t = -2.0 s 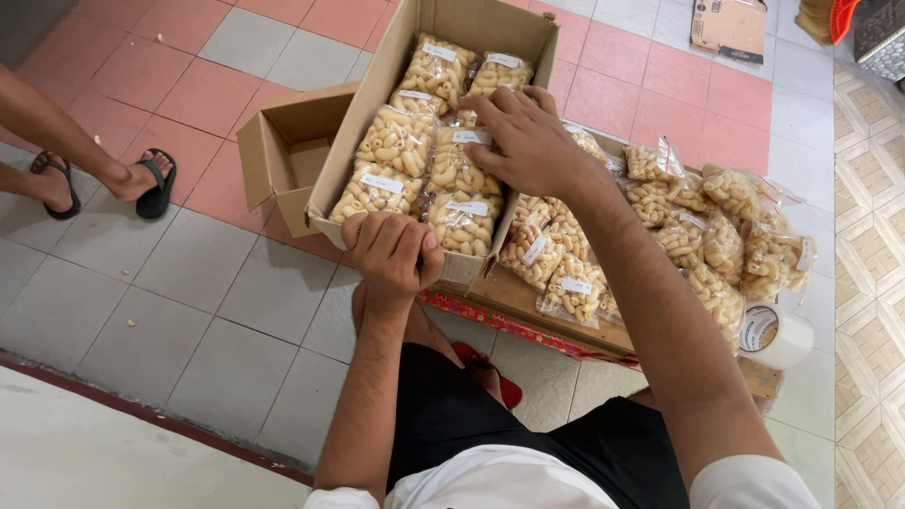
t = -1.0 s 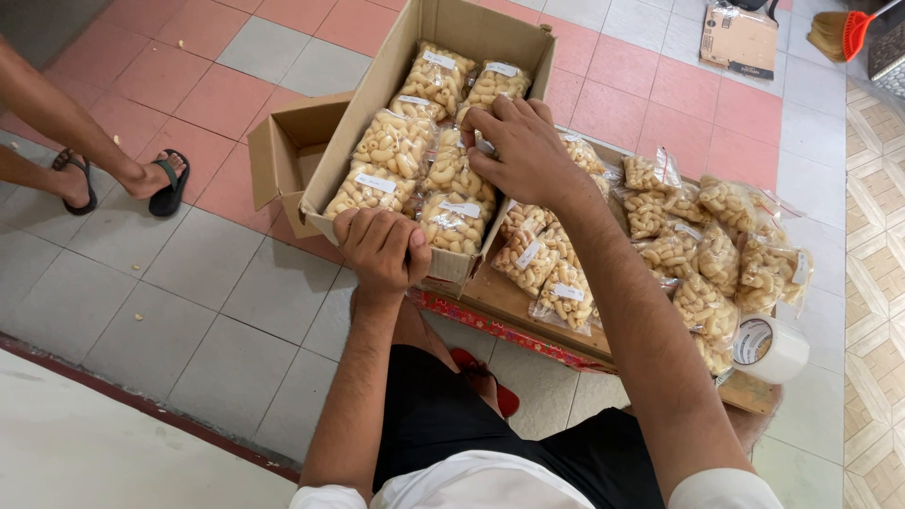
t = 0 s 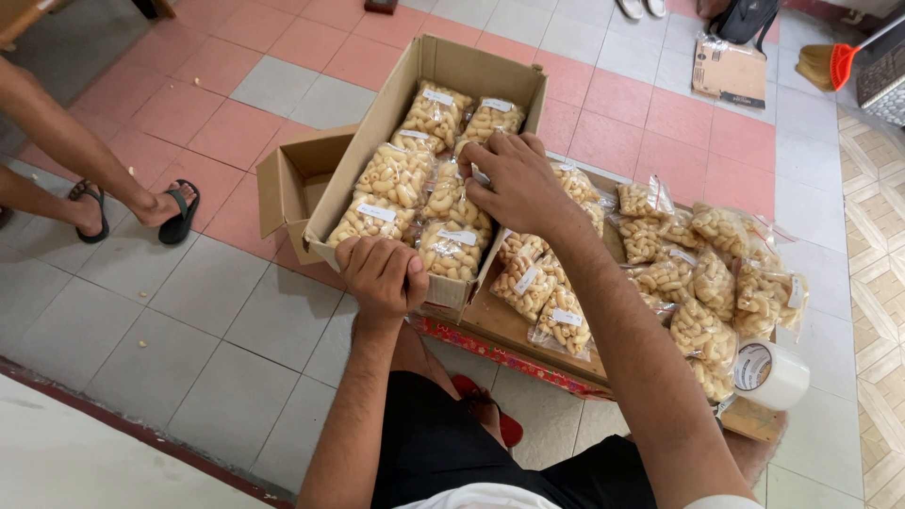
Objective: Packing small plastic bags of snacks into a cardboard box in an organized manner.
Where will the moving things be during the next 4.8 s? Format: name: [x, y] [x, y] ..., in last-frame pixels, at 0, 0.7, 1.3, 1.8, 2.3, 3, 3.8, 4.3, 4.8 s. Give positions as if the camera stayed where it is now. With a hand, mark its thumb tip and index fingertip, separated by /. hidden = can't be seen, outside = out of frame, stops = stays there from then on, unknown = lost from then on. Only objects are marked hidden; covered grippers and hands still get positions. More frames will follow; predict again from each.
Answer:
labelled clear snack bag: hidden hidden hidden hidden hidden [642, 253] [653, 258] [653, 260] [665, 269]
right hand: [464, 188]/[472, 177] [466, 191]/[472, 179] [480, 185]/[477, 175] [529, 247]/[527, 210] [536, 223]/[561, 198] [657, 261]/[661, 242] [678, 265]/[684, 250] [670, 263]/[680, 253] [683, 263]/[684, 262]

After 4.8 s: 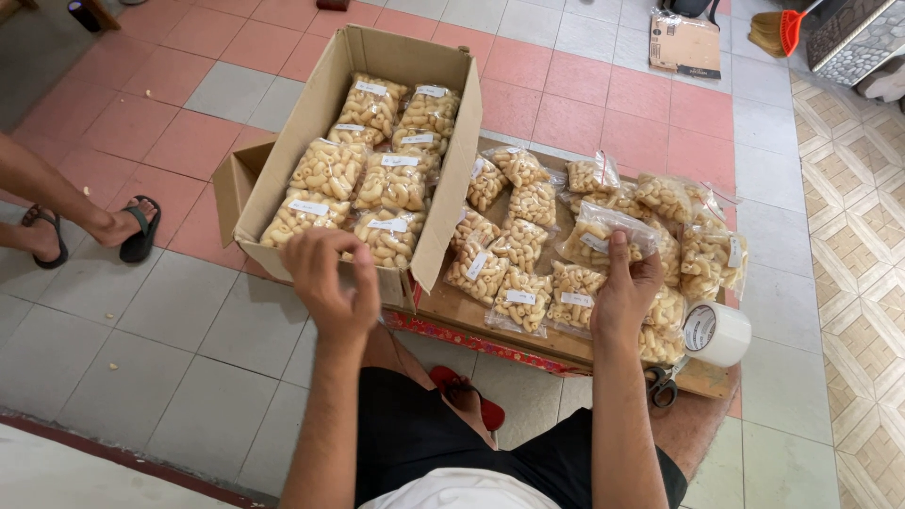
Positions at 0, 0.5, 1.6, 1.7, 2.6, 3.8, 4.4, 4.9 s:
labelled clear snack bag: [604, 240] [611, 257] [598, 276] [597, 276] [583, 280] [557, 288] [584, 283] [525, 283]
left hand: [362, 251]/[362, 251] [585, 281]/[575, 234] [556, 274]/[557, 282] [555, 274]/[556, 285] [543, 277]/[539, 288] [498, 246]/[499, 241] [594, 319]/[563, 238] [535, 310]/[521, 239]
right hand: [619, 233]/[621, 232] [610, 264]/[623, 256] [600, 283]/[615, 269] [604, 284]/[614, 269] [606, 285]/[629, 267] [535, 319]/[585, 281] [595, 323]/[628, 269] [533, 306]/[539, 266]

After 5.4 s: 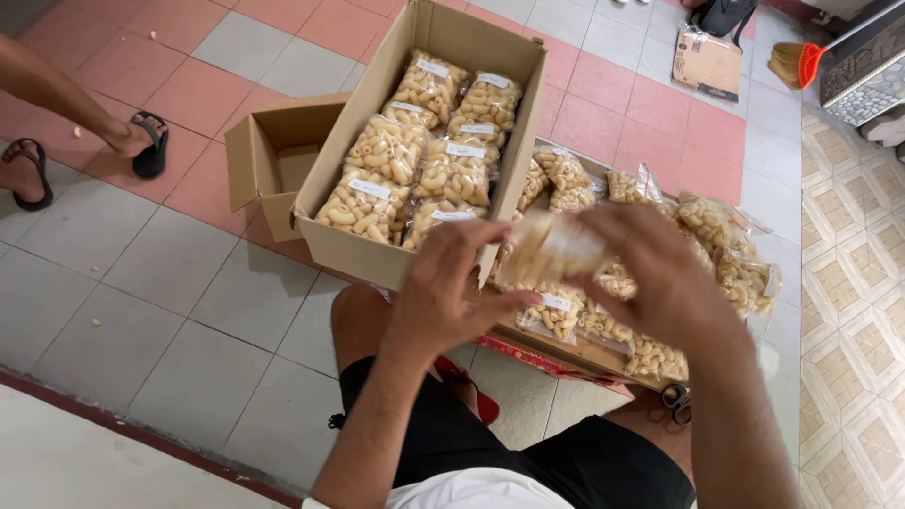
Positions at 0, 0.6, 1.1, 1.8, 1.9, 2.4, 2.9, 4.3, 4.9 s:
labelled clear snack bag: [549, 252] [476, 104] [480, 116] [478, 125] [476, 124] [473, 128] [481, 131] [485, 124] [485, 124]
labelled clear snack bag: [573, 202] [573, 202] [573, 202] [573, 202] [573, 202] [573, 202] [573, 202] [573, 202] [593, 209]
left hand: [537, 306]/[508, 236] [413, 240]/[408, 246] [412, 241]/[407, 248] [414, 239]/[409, 247] [415, 239]/[410, 246] [416, 239]/[409, 245] [415, 237]/[408, 244] [410, 242]/[399, 246] [411, 238]/[399, 246]
right hand: [573, 275]/[575, 215] [475, 101]/[489, 76] [483, 105]/[490, 90] [482, 110]/[491, 109] [484, 109]/[492, 107] [459, 144]/[443, 120] [459, 161]/[454, 153] [575, 216]/[589, 196] [592, 225]/[608, 210]

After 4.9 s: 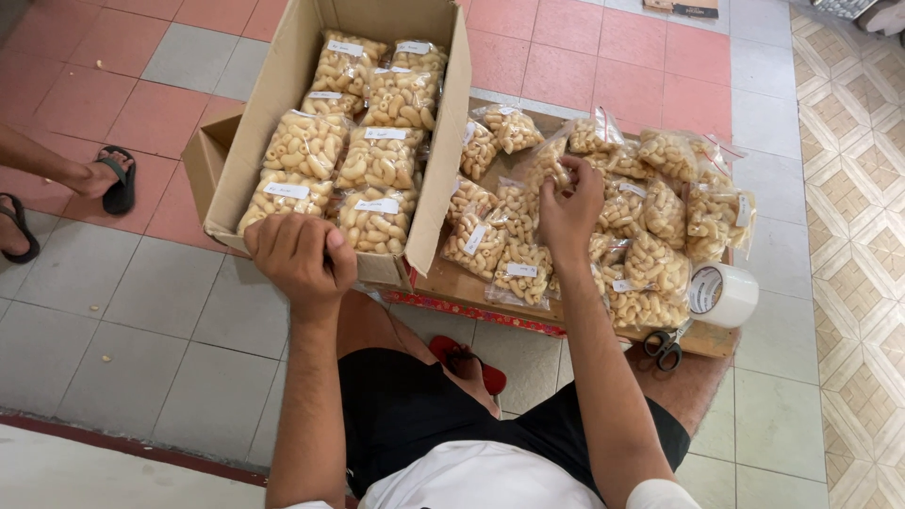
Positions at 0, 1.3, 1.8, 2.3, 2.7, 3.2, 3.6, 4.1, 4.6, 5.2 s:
labelled clear snack bag: [546, 165] [595, 232] [590, 255] [576, 266] [569, 271] [547, 271] [588, 286] [582, 244] [480, 235] [315, 80]
left hand: [334, 234]/[331, 242] [571, 236]/[577, 242] [553, 257]/[544, 261] [537, 264]/[524, 273] [530, 255]/[519, 268] [507, 218]/[504, 247] [611, 330]/[571, 195] [563, 284]/[541, 218] [481, 268]/[436, 214] [307, 241]/[317, 242]
right hand: [547, 182]/[561, 163] [607, 236]/[616, 230] [635, 269]/[607, 274] [636, 280]/[632, 302] [623, 298]/[591, 284] [521, 309]/[573, 274] [593, 324]/[630, 267] [620, 270]/[635, 207] [490, 267]/[487, 208] [307, 74]/[317, 40]

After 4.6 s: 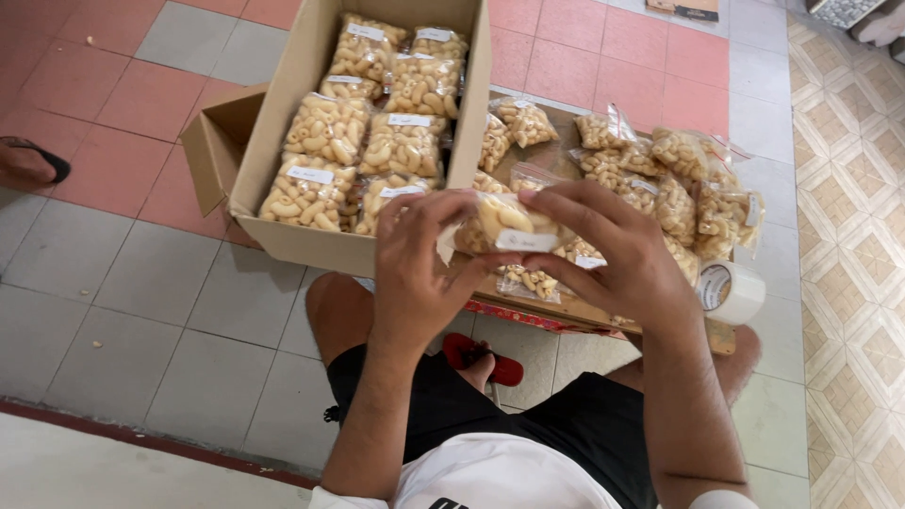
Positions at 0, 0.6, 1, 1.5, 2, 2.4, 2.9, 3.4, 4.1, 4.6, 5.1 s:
labelled clear snack bag: [515, 225] [339, 64] [338, 75] [347, 78] stops
labelled clear snack bag: [539, 192] [539, 192] [539, 192] [539, 192] [539, 192] [539, 192] [536, 185] [638, 199] [634, 209] [628, 208] [633, 222]
left hand: [514, 258]/[472, 202] [336, 226]/[341, 228] [339, 235]/[342, 234] [339, 236]/[343, 233] [342, 234]/[345, 231] [349, 237]/[338, 232] [340, 235]/[331, 232] [620, 282]/[614, 237] [609, 215]/[577, 167] [604, 219]/[608, 196] [617, 229]/[611, 202]
right hand: [522, 257]/[525, 198] [332, 57]/[344, 22] [328, 62]/[359, 48] [346, 76]/[342, 39] [445, 153]/[427, 102] [521, 242]/[512, 221] [530, 214]/[567, 170] [593, 217]/[722, 192] [620, 236]/[663, 214] [637, 246]/[668, 210] [653, 243]/[676, 207]

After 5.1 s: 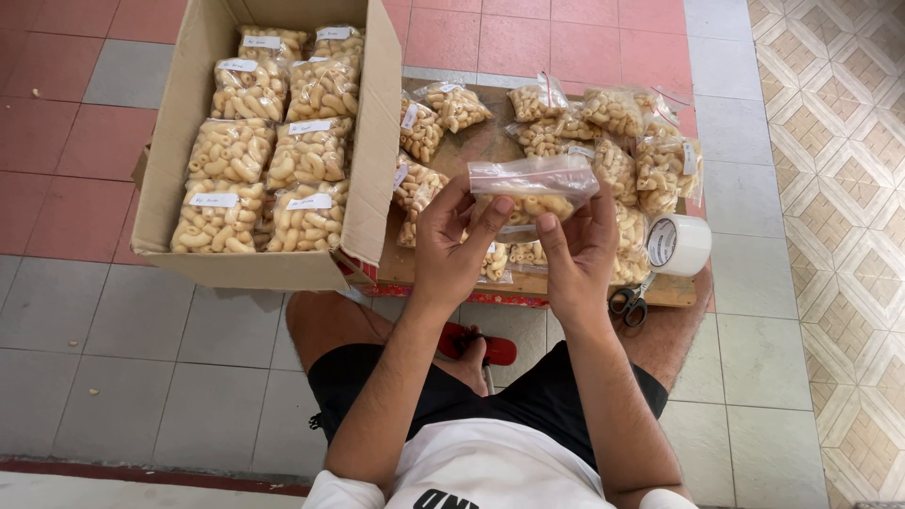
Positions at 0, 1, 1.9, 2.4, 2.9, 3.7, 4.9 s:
labelled clear snack bag: [527, 197] [501, 202] [513, 219] [477, 229] [474, 257] [502, 263] [519, 240]
left hand: [510, 206]/[503, 180] [461, 191]/[467, 160] [479, 222]/[415, 196] [420, 212]/[373, 200] [428, 195]/[369, 191] [507, 302]/[466, 206] [416, 217]/[438, 198]
right hand: [547, 214]/[567, 174] [482, 211]/[493, 195] [587, 208]/[598, 222] [463, 278]/[515, 231] [464, 297]/[505, 243] [547, 332]/[592, 208] [500, 255]/[584, 237]

